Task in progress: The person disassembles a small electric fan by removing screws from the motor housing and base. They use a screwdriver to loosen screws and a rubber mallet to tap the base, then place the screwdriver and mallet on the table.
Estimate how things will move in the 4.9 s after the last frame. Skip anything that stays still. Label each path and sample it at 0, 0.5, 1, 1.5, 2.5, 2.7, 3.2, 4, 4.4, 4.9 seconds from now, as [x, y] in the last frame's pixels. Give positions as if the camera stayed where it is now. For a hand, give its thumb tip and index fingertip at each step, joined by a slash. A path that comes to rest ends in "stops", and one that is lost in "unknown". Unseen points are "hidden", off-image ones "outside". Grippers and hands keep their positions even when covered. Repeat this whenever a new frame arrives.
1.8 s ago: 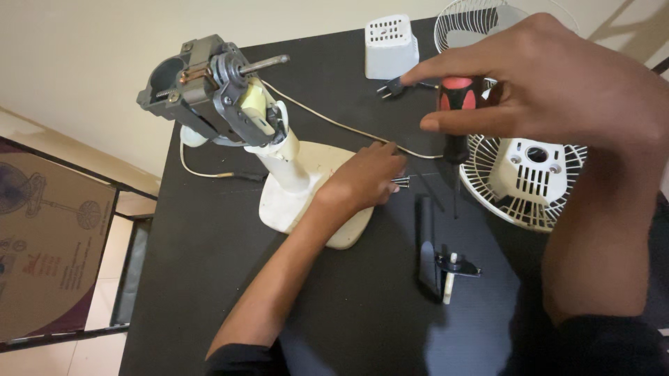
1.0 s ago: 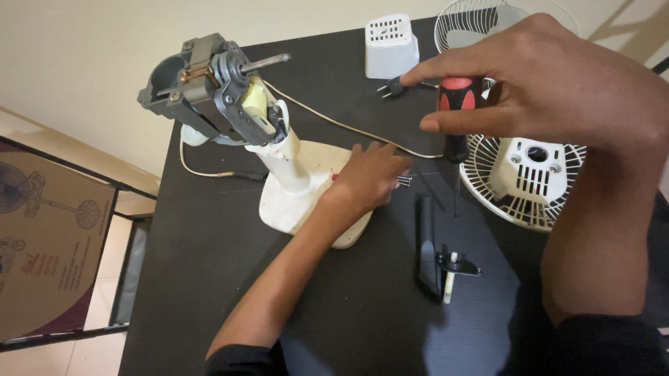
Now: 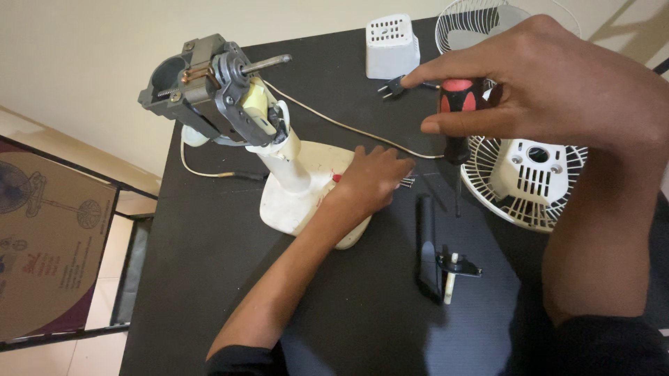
red and black screwdriver: [457, 142] [456, 143] [451, 146] [460, 137] [419, 144] [425, 105] [420, 88] [413, 92] [415, 94] [423, 98]
left hand: [394, 185]/[407, 170] [424, 188]/[411, 162] [415, 180]/[412, 164] [413, 180]/[409, 163] [300, 188]/[295, 159] [211, 115]/[193, 93] [242, 122]/[213, 79] [272, 134]/[224, 44] [269, 141]/[224, 43] [284, 146]/[224, 30]
right hand: [440, 129]/[421, 86] [439, 130]/[423, 86] [438, 132]/[420, 90] [441, 121]/[431, 74] [443, 153]/[418, 130] [445, 118]/[425, 95] [446, 100]/[433, 81] [431, 139]/[424, 74] [435, 108]/[434, 84] [435, 135]/[441, 77]

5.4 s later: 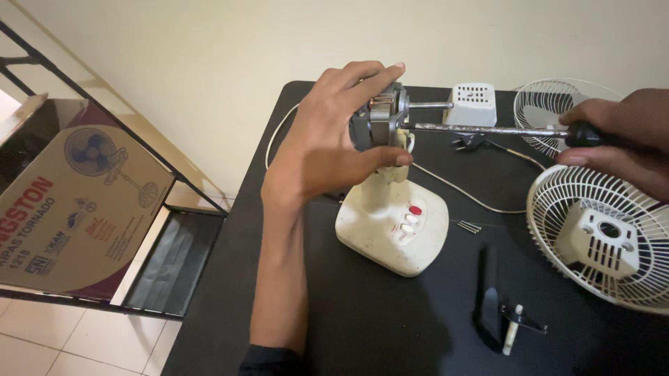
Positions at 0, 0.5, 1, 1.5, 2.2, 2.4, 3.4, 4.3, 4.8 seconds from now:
red and black screwdriver: [554, 133] [555, 126] [559, 145] [553, 149] [544, 135] [543, 129] [529, 146] [430, 158] [449, 180]
white fan stand with motor: [383, 184] [383, 180] [391, 172] [379, 179] [376, 175] [376, 174] [378, 178] [360, 170] [362, 174]
left hand: [410, 168]/[402, 68] [412, 168]/[397, 65] [350, 141]/[349, 85] [357, 128]/[344, 100] [386, 147]/[362, 68] [393, 154]/[370, 59] [392, 151]/[372, 67] [371, 196]/[359, 164] [366, 255]/[350, 182]
right hand: [558, 165]/[563, 128] [552, 135]/[554, 131] [568, 158]/[564, 147] [569, 170]/[568, 141] [570, 159]/[561, 122] [561, 159]/[557, 121] [539, 160]/[534, 138] [439, 185]/[428, 175] [371, 200]/[371, 173]

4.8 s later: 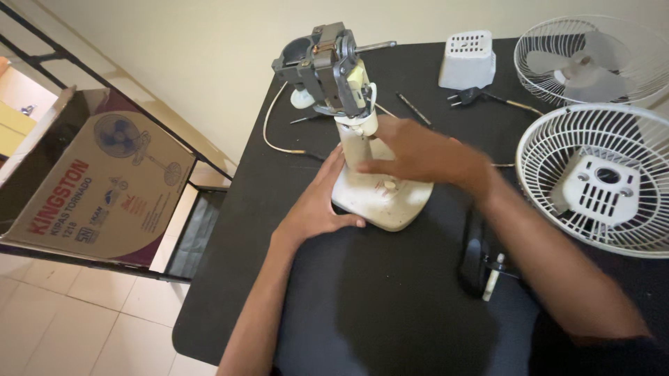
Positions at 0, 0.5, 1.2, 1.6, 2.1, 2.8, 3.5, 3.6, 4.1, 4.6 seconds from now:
red and black screwdriver: [423, 118] [423, 118] [423, 118] [423, 118] [423, 118] [423, 118] [423, 118] [423, 118] [423, 118] [441, 145]
white fan stand with motor: [358, 141] [357, 136] [355, 156] [360, 164] [363, 172] [364, 170] [369, 166] [369, 167] [366, 168] [369, 175]
left hand: [364, 221]/[344, 149] [363, 229]/[346, 162] [371, 233]/[336, 201] [372, 231]/[344, 204] [356, 217]/[340, 202] [345, 195]/[335, 176] [350, 191]/[339, 175] [353, 192]/[341, 180] [351, 195]/[337, 191] [350, 198]/[342, 180]
right hand: [362, 164]/[362, 138] [349, 145]/[367, 145] [353, 142]/[352, 160] [356, 154]/[366, 169] [356, 164]/[373, 183] [437, 245]/[428, 239] [509, 358]/[474, 367] [495, 346]/[459, 366] [436, 128]/[438, 108] [450, 122]/[462, 110]

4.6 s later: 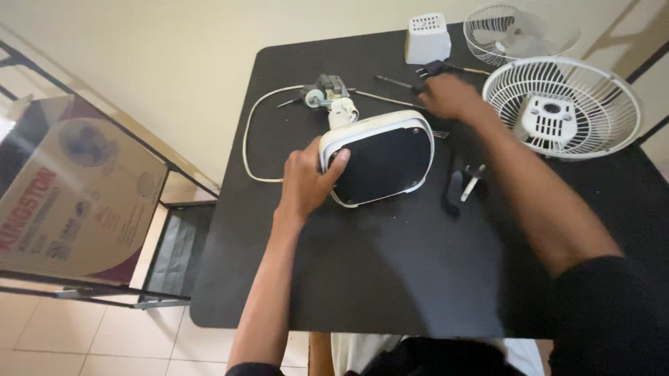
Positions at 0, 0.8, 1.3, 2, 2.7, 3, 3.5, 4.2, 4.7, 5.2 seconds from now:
red and black screwdriver: [420, 91] [467, 104] [496, 147] [482, 203] [461, 203] [457, 203] [441, 244] [453, 244] stops
white fan stand with motor: [360, 127] [356, 127] [361, 133] [354, 127] [340, 123] [342, 122] [342, 122] [346, 120] stops
black plastic brush tool: [455, 180] [455, 180] [455, 180] [455, 180] [455, 180] [455, 180] [455, 180] [455, 180] [456, 191] [433, 183]
left hand: [345, 149]/[334, 139] [352, 161]/[340, 139] [354, 147]/[339, 117] [410, 164]/[391, 107] [383, 148]/[373, 96] [383, 150]/[377, 98] [378, 146]/[380, 100] [384, 151]/[381, 100] [382, 150]/[380, 100] [361, 142]/[367, 127]
right hand: [418, 95]/[427, 84] [477, 124]/[471, 91] [512, 142]/[511, 148] [484, 192]/[470, 207] [454, 192]/[441, 201] [450, 196]/[436, 202] [441, 257]/[431, 233] [469, 208]/[440, 188] [451, 205]/[435, 186] [424, 157]/[431, 122]

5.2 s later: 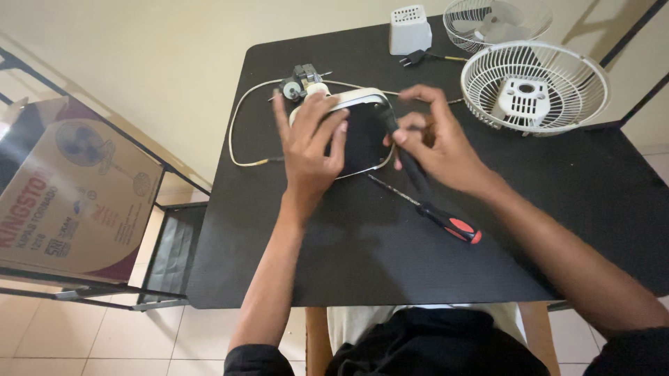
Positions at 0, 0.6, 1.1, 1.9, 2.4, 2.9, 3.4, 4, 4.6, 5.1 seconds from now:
white fan stand with motor: [328, 108] [330, 105] [331, 107] [329, 108] [331, 108] [341, 117] stops
black plastic brush tool: [409, 159] [407, 137] [405, 137] [410, 138] [411, 145] [409, 146] [399, 157] [379, 146] [359, 153] [360, 155]
left hand: [341, 127]/[344, 111] [329, 121]/[317, 97] [335, 121]/[324, 99] [335, 122]/[323, 100] [324, 116]/[324, 99] [307, 116]/[317, 101] [309, 111]/[319, 105] [306, 110]/[316, 104] [294, 110]/[316, 102] [292, 112]/[316, 104]
right hand: [399, 135]/[403, 102] [414, 159]/[403, 134] [407, 167]/[401, 131] [416, 158]/[410, 133] [410, 161]/[410, 134] [403, 142]/[405, 132] [396, 161]/[397, 142] [383, 172]/[382, 143] [369, 180]/[362, 147] [368, 182]/[361, 150]

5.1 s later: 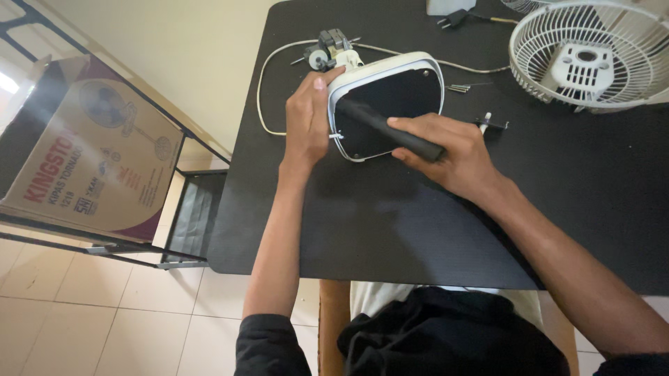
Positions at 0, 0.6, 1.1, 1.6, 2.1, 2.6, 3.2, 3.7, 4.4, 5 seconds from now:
black plastic brush tool: [391, 129] [389, 146] [391, 143] [390, 143] [395, 141] [393, 131] [386, 136] [389, 152] [392, 154] [389, 163]
left hand: [316, 77]/[343, 68] [316, 76]/[343, 67] [316, 75]/[343, 67] [316, 76]/[343, 68] [318, 78]/[343, 69] [318, 77]/[343, 68] [318, 78]/[341, 68] [320, 78]/[342, 68] [322, 78]/[344, 68] [342, 81]/[344, 67]
right hand: [396, 159]/[391, 123] [392, 165]/[387, 135] [394, 161]/[390, 128] [394, 165]/[390, 132] [397, 161]/[396, 128] [398, 157]/[393, 124] [393, 165]/[382, 136] [393, 171]/[386, 145] [395, 171]/[388, 148] [393, 176]/[383, 156]

